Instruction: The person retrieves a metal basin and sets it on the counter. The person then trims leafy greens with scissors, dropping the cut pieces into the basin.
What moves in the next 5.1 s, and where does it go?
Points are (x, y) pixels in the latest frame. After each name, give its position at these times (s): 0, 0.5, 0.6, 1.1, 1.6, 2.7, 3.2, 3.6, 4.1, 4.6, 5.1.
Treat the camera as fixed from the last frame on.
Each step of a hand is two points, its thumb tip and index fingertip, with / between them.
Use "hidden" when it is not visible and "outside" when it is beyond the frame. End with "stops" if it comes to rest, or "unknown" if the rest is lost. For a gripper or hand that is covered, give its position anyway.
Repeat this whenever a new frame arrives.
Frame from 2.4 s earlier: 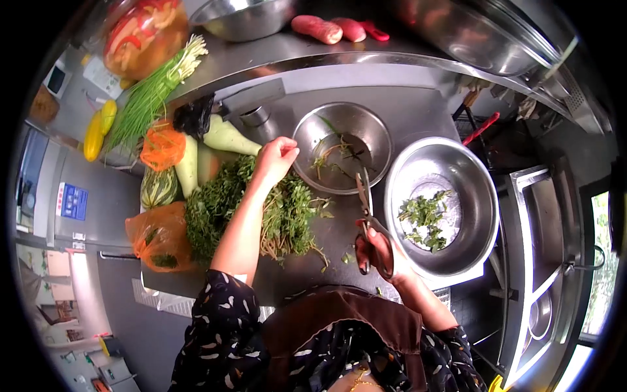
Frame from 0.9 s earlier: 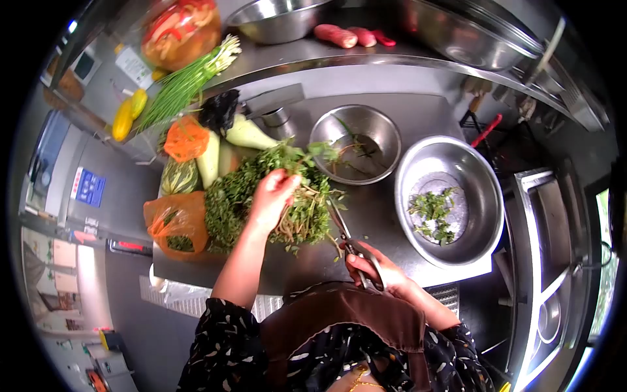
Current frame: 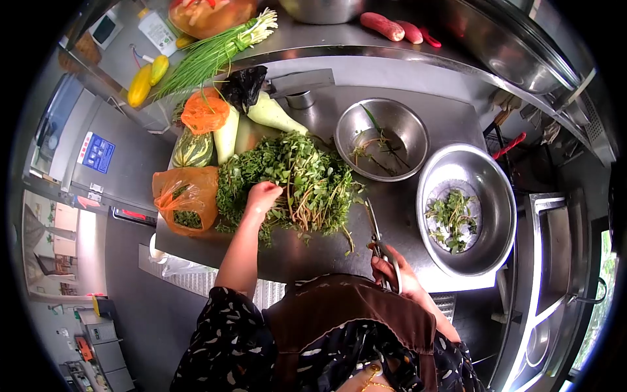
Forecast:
metal scissors with dark handles: (379, 245) (379, 243) (381, 242) (367, 246) (390, 250) (477, 257) (465, 256) (475, 255) (481, 253) (484, 261) (477, 255)
single leafy green sprig: (279, 181) (277, 175) (264, 162) (245, 147) (329, 119) (514, 176) (488, 148) (498, 166) (490, 201) (485, 205) (469, 215)
left hand: (279, 187)/(279, 190) (278, 180)/(274, 180) (271, 179)/(268, 178) (257, 174)/(260, 171) (325, 161)/(338, 161) (507, 192)/(506, 195) (492, 161)/(491, 165) (490, 184)/(490, 188) (473, 211)/(474, 208) (465, 202)/(468, 196) (464, 211)/(469, 207)
right hand: (371, 260)/(370, 248) (371, 260)/(369, 247) (373, 259)/(371, 247) (363, 266)/(357, 244) (387, 278)/(377, 247) (474, 265)/(465, 253) (468, 264)/(450, 253) (474, 259)/(462, 257) (481, 261)/(467, 251) (483, 272)/(471, 258) (475, 261)/(463, 256)

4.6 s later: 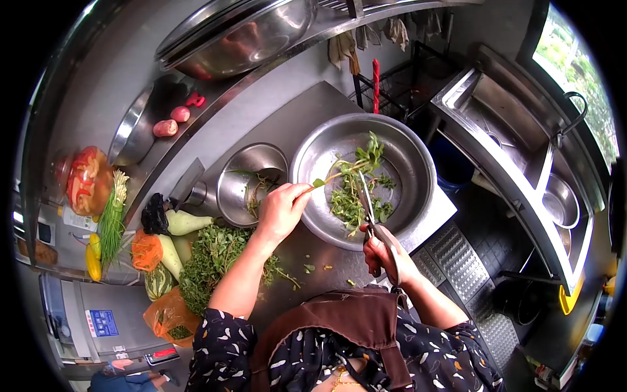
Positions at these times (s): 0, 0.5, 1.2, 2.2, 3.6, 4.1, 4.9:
metal scissors with dark handles: (372, 223) (364, 223) (354, 229) (338, 239) (293, 273) (351, 239) (376, 229)
single leafy green sprig: (347, 171) (333, 195) (312, 194) (235, 204) hidden hidden hidden
bunch of leafy greens with reddish stems: hidden hidden hidden hidden (189, 279) (261, 216) (322, 200)
left hand: (307, 194)/(308, 186) (309, 203)/(311, 196) (287, 209)/(288, 200) (211, 216)/(208, 215) (175, 309)/(169, 303) (234, 250)/(233, 236) (268, 223)/(276, 210)
right hand: (372, 238)/(361, 229) (357, 234)/(355, 232) (351, 238)/(347, 241) (336, 245)/(332, 246) (288, 288)/(292, 277) (343, 261)/(343, 242) (370, 245)/(365, 236)

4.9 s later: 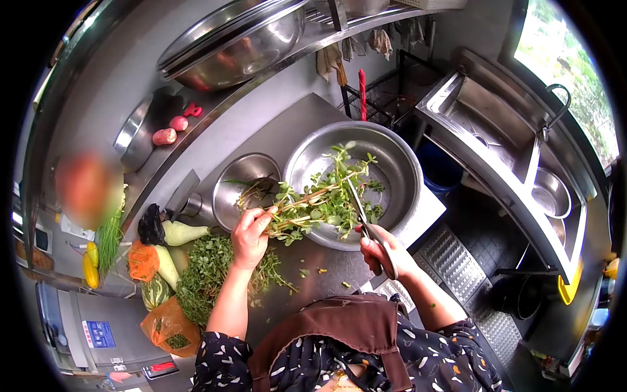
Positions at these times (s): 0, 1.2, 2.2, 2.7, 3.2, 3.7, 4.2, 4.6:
metal scissors with dark handles: (365, 224) (353, 232) (356, 223) (358, 222) (335, 234) (339, 235) (349, 231) (358, 228)
left hand: (263, 224)/(271, 211) (273, 211)/(284, 201) (263, 220)/(267, 207) (269, 225)/(272, 211) (275, 223)/(279, 212) (274, 228)/(277, 213) (274, 228)/(274, 213) (276, 227)/(280, 221)
right hand: (361, 238)/(356, 233) (345, 245)/(350, 242) (366, 222)/(341, 234) (365, 225)/(344, 233) (341, 238)/(323, 246) (343, 240)/(328, 246) (356, 233)/(339, 241) (360, 237)/(347, 238)

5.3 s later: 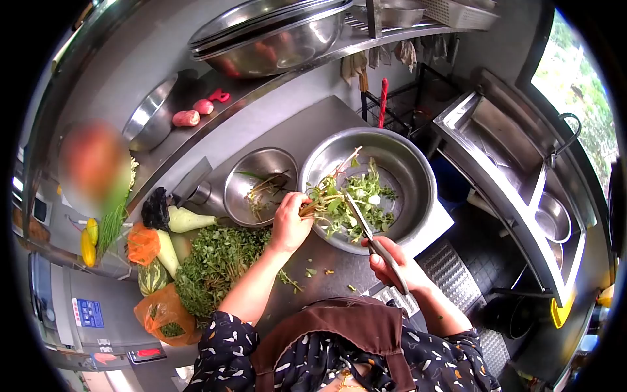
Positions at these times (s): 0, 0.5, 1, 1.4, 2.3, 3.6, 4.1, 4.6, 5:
metal scissors with dark handles: (372, 241) (375, 237) (333, 228) (290, 228) (367, 235) (392, 221) (408, 236) (446, 192) (444, 182)
bunch of leafy greens with reddish stems: (331, 202) (336, 202) (297, 215) (258, 222) (336, 199) (359, 212) (363, 227) (421, 188) (415, 179)
left hand: (308, 212)/(306, 199) (314, 217)/(315, 202) (280, 229)/(273, 218) (248, 236)/(232, 221) (323, 202)/(317, 194) (342, 216)/(344, 206) (346, 233)/(343, 223) (402, 198)/(406, 185) (398, 192)/(390, 172)
right hand: (370, 259)/(362, 248) (370, 251)/(366, 246) (331, 249)/(342, 231) (293, 252)/(301, 225) (374, 239)/(358, 246) (397, 238)/(393, 227) (421, 259)/(406, 242) (456, 204)/(440, 200) (465, 194)/(444, 193)

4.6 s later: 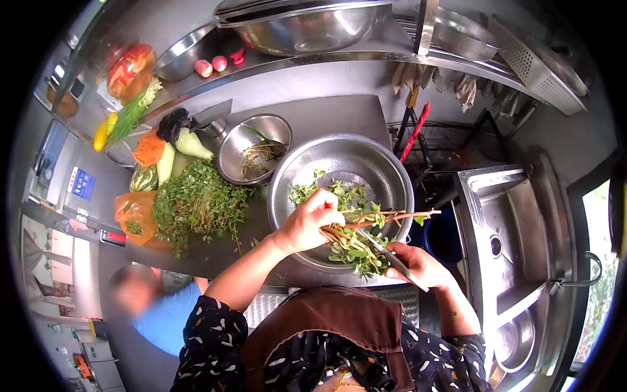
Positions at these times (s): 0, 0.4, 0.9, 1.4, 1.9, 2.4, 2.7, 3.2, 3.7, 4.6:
metal scissors with dark handles: (388, 255) (395, 244) (381, 228) (386, 224) (280, 181) (254, 158) (253, 156) (247, 163) stops
bunch of leafy greens with reddish stems: (358, 235) (361, 222) (360, 223) (318, 206) (257, 194) (240, 195) (236, 186) (241, 174) (244, 175) (245, 181)
left hand: (335, 233)/(340, 224) (339, 224)/(333, 201) (348, 224)/(344, 188) (297, 213)/(300, 198) (240, 197)/(231, 193) (225, 197)/(219, 192) (224, 183)/(218, 173) (226, 175)/(224, 163) (229, 179)/(227, 165) (235, 181)/(237, 172)
right hand: (384, 275)/(380, 259) (404, 271)/(391, 255) (387, 255)/(374, 232) (391, 249)/(380, 229) (272, 198)/(281, 185) (240, 171)/(262, 164) (239, 166)/(262, 164) (238, 162)/(256, 178) (241, 162)/(264, 175) (241, 172)/(259, 167)

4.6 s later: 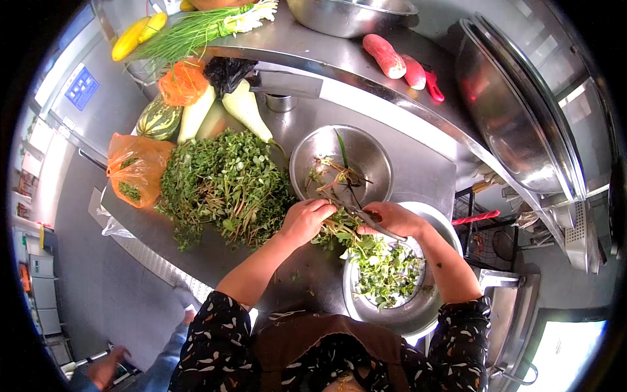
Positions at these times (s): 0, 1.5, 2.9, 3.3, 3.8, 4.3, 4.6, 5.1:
metal scissors with dark handles: (361, 215) (439, 335) (434, 330) (418, 339) (416, 328) (406, 326) (418, 321) (409, 325)
bunch of leafy greens with reddish stems: (338, 226) (421, 287) (418, 289) (412, 273) (418, 278) (415, 279) (407, 275) (414, 275)
left hand: (321, 216)/(332, 210) (409, 284)/(407, 278) (407, 291)/(410, 288) (411, 271)/(410, 268) (416, 278)/(414, 273) (412, 278)/(412, 275) (404, 270)/(411, 269) (411, 276)/(408, 279)
right hand: (357, 230)/(365, 221) (438, 349)/(428, 330) (434, 339)/(421, 328) (422, 351)/(402, 339) (414, 341)/(402, 327) (401, 340)/(394, 326) (415, 330)/(405, 322) (406, 338)/(397, 323)

